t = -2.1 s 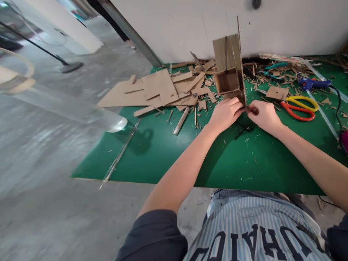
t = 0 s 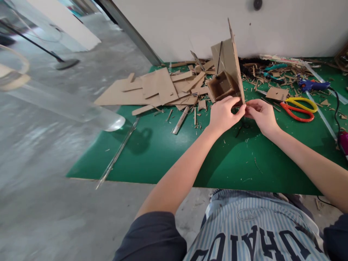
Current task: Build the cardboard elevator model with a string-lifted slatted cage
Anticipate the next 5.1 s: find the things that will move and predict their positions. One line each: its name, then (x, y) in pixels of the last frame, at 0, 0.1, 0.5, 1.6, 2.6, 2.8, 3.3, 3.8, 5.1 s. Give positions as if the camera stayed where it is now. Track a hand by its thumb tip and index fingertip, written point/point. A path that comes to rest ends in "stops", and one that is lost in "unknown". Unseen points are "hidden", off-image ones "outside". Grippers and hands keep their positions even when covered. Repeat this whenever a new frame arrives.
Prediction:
left hand: (243, 106)/(242, 102) (242, 106)/(242, 105) (241, 107)/(240, 106) (246, 111)/(243, 109) (244, 109)/(242, 106) (244, 108)/(242, 105) (245, 108)/(242, 105) (244, 108)/(242, 104) (243, 108)/(241, 112)
right hand: (245, 108)/(246, 106) (245, 109)/(246, 106) (246, 110)/(246, 109) (249, 112)/(246, 109) (248, 110)/(247, 108) (247, 110)/(246, 107) (246, 110)/(244, 107) (248, 111)/(243, 109) (248, 117)/(243, 108)

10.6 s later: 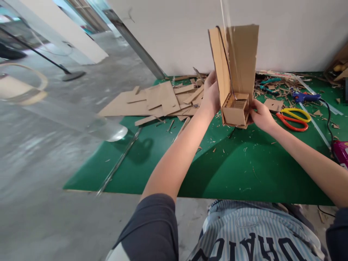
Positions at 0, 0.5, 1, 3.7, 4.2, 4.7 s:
cardboard elevator model: (235, 81) (230, 98) (238, 100) hidden hidden (240, 111)
black string: (224, 51) (220, 61) (216, 69) hidden (202, 89) (194, 65)
right hand: (245, 109)/(245, 107) (243, 115)/(242, 119) (249, 102)/(253, 113) unknown

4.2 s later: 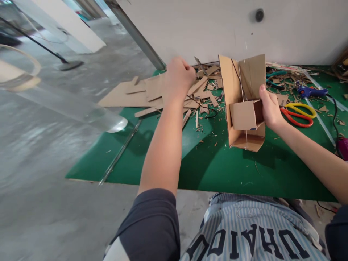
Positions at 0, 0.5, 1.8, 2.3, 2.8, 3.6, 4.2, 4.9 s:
cardboard elevator model: hidden (245, 104) (244, 104) (268, 76) (275, 73) (266, 78) (246, 95) (244, 109)
black string: (204, 81) (196, 53) hidden (219, 54) (216, 55) (268, 48) (259, 77) (263, 89)
left hand: (192, 72)/(193, 74) (174, 56)/(176, 56) unknown

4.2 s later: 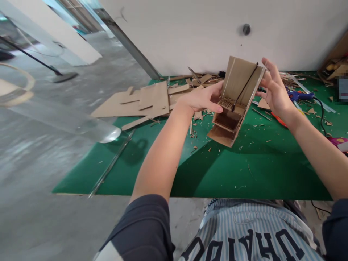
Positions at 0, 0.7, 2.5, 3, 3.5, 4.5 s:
cardboard elevator model: (236, 102) (234, 115) hidden (173, 53) (189, 57) (209, 62)
black string: (246, 84) (250, 95) hidden hidden hidden (188, 45)
left hand: (224, 114)/(241, 84) (224, 122)/(247, 91) unknown
right hand: (264, 67)/(256, 61) (271, 61)/(274, 56) (304, 87)/(303, 85) (237, 97)/(237, 74) (236, 95)/(242, 106) (259, 70)/(256, 80)

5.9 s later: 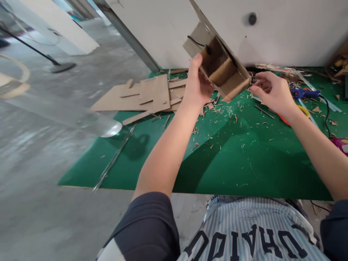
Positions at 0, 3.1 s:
cardboard elevator model: (216, 59) (232, 59)
black string: (198, 43) (225, 35)
left hand: (200, 54)/(211, 48) (217, 72)/(209, 29)
right hand: (253, 85)/(255, 82) (222, 113)/(222, 112)

